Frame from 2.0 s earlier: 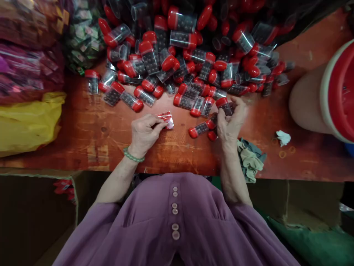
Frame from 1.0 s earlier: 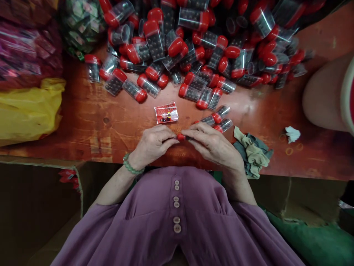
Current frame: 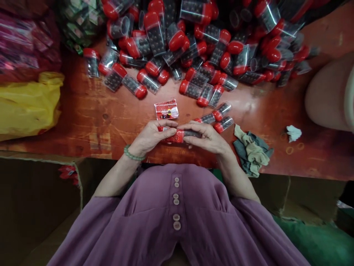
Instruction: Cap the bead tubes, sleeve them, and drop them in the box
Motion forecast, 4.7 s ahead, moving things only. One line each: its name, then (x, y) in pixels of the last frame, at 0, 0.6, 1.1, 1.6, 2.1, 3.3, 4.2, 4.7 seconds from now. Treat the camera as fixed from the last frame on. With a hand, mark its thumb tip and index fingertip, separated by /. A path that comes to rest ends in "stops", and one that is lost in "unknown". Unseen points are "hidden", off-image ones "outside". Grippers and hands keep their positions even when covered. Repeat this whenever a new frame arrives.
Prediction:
red-capped bead tube: (187, 135) (183, 137) (180, 132) (177, 134) (176, 133) (172, 129) (167, 128) (165, 128)
red printed sleeve: (171, 135) (165, 130) (164, 121) (160, 121) (158, 120) (152, 117) (147, 117) (149, 112)
left hand: (179, 130)/(179, 125) (176, 133)/(174, 134) (175, 131)/(172, 133) (172, 130)/(169, 129) (170, 130)/(170, 128) (166, 127)/(168, 124) (162, 124)/(165, 121) (155, 121)/(160, 120)
right hand: (184, 139)/(176, 130) (179, 139)/(175, 129) (177, 136)/(176, 121) (177, 139)/(172, 126) (176, 139)/(173, 125) (171, 136)/(173, 120) (165, 137)/(165, 120) (162, 135)/(161, 119)

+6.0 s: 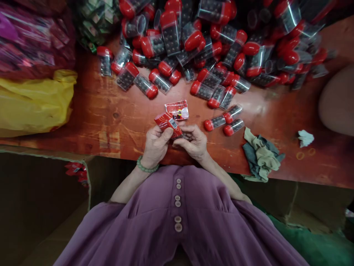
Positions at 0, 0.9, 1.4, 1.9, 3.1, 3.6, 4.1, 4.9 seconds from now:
red-capped bead tube: (176, 132) (127, 153) hidden hidden hidden hidden hidden hidden
red printed sleeve: (168, 123) (125, 153) hidden hidden hidden hidden hidden hidden
red-capped bead tube: (215, 123) (215, 123) (215, 123) (215, 123) (213, 118) (211, 118) (210, 120) (204, 142)
red printed sleeve: hidden hidden hidden hidden (183, 109) (181, 109) (179, 109) (187, 137)
left hand: (175, 128)/(178, 127) (143, 157)/(145, 148) unknown
right hand: (174, 143)/(177, 131) (158, 159)/(167, 149) (186, 117)/(179, 111) (186, 118)/(180, 114) (210, 123)/(208, 115) (210, 122)/(204, 112) (208, 124)/(206, 114) (198, 136)/(189, 130)

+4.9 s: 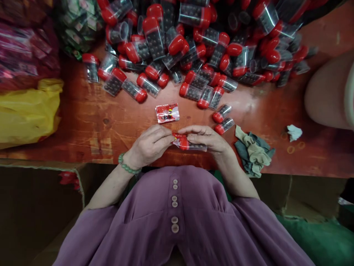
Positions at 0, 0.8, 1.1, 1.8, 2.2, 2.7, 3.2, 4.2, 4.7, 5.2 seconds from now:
red-capped bead tube: (192, 143) (188, 143) (185, 139) (172, 134) (167, 131) (153, 132) (154, 135) hidden hidden hidden
red printed sleeve: (177, 140) (176, 141) (168, 131) (152, 126) (147, 121) (142, 120) (153, 131) hidden hidden hidden
left hand: (172, 142)/(177, 140) (175, 146)/(183, 142) (168, 145)/(161, 118) (168, 130)/(166, 131) (160, 126)/(164, 126) (154, 125)/(159, 125) (165, 141)/(168, 142) (81, 188)/(51, 212) (168, 127)/(174, 115) (166, 119)/(170, 118)
right hand: (187, 138)/(178, 132) (182, 135)/(178, 134) (184, 132)/(181, 128) (171, 140)/(170, 131) (165, 137)/(167, 129) (160, 142)/(158, 123) (162, 151)/(161, 143) (171, 122)/(167, 117) (173, 124)/(166, 121) (222, 119)/(215, 109)

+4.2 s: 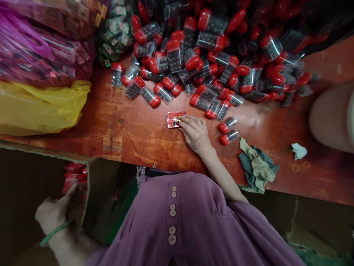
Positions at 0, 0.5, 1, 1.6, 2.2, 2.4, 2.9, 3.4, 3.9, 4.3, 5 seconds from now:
red-capped bead tube: (228, 125) (228, 125) (225, 126) (221, 122) (200, 127) (195, 132) (187, 138) (183, 143) (185, 143) (182, 142) (176, 136)
red printed sleeve: hidden hidden (178, 118) (178, 117) (177, 119) (179, 128) (177, 137) (171, 142) (172, 141) (171, 139) (162, 129)
left hand: (88, 181)/(58, 201) (177, 132)/(184, 121) (176, 125)/(179, 124) (176, 122)/(178, 125) (175, 125)/(177, 126) (175, 130)/(176, 130) (175, 138)/(176, 138) (179, 145)/(179, 141) (182, 145)/(183, 143) (180, 141)/(181, 139) (173, 135)/(170, 134)
right hand: (179, 128)/(176, 123) (181, 130)/(175, 127) (228, 130)/(221, 120) (218, 126)/(218, 120) (198, 134)/(196, 123) (196, 137)/(191, 126) (190, 143)/(183, 133) (186, 147)/(176, 139) (186, 148)/(181, 143) (182, 148)/(174, 137) (174, 142)/(173, 130)

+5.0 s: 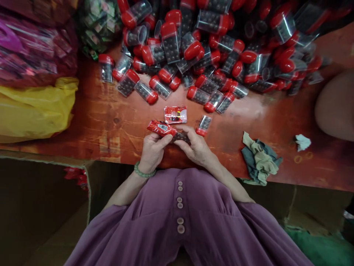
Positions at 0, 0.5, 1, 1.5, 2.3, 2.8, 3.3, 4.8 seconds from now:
red-capped bead tube: (178, 135) (179, 131) (176, 132) (173, 131) (35, 199) hidden hidden hidden
red printed sleeve: (161, 129) (163, 125) (163, 124) (164, 127) (37, 201) hidden hidden hidden
crumpled gray-green cloth: (261, 158) (261, 158) (261, 158) (261, 158) (261, 158) (261, 158) (255, 153) (263, 160)
left hand: (174, 135)/(171, 133) (174, 135)/(175, 135) (172, 131)/(171, 128) (175, 132)/(175, 137) (74, 193)/(83, 200) (175, 128)/(176, 115) (178, 120)/(179, 119) (180, 123)/(178, 124)
right hand: (176, 142)/(173, 128) (177, 136)/(173, 124) (172, 139)/(172, 121) (172, 140)/(170, 126) (181, 128)/(178, 118) (189, 124)/(184, 119) (252, 144)/(252, 152) (205, 133)/(200, 126)

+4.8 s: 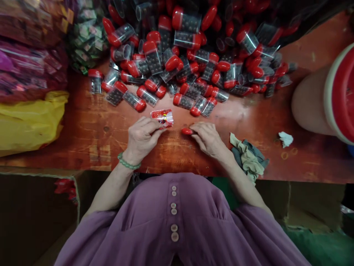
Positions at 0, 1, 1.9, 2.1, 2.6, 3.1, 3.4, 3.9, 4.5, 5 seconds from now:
red-capped bead tube: (191, 132) (178, 140) (179, 156) (180, 156) (181, 156) (180, 159) (181, 154) (179, 147) (173, 141) (169, 141)
red printed sleeve: (163, 119) (166, 142) (167, 156) (168, 158) (169, 159) (170, 160) (168, 159) (166, 149) (156, 136) (154, 130)
left hand: (166, 128)/(164, 128) (164, 143)/(167, 143) (172, 155)/(173, 154) (173, 157)/(173, 158) (174, 156)/(173, 159) (176, 159)/(172, 163) (176, 155)/(175, 160) (179, 150)/(175, 155) (163, 143)/(166, 144) (160, 139)/(163, 139)
right hand: (191, 135)/(187, 129) (184, 144)/(176, 139) (181, 154)/(169, 149) (181, 153)/(169, 151) (181, 152)/(169, 149) (180, 155)/(168, 154) (180, 150)/(171, 150) (174, 153)/(170, 148) (168, 143)/(166, 134) (168, 149)/(163, 131)

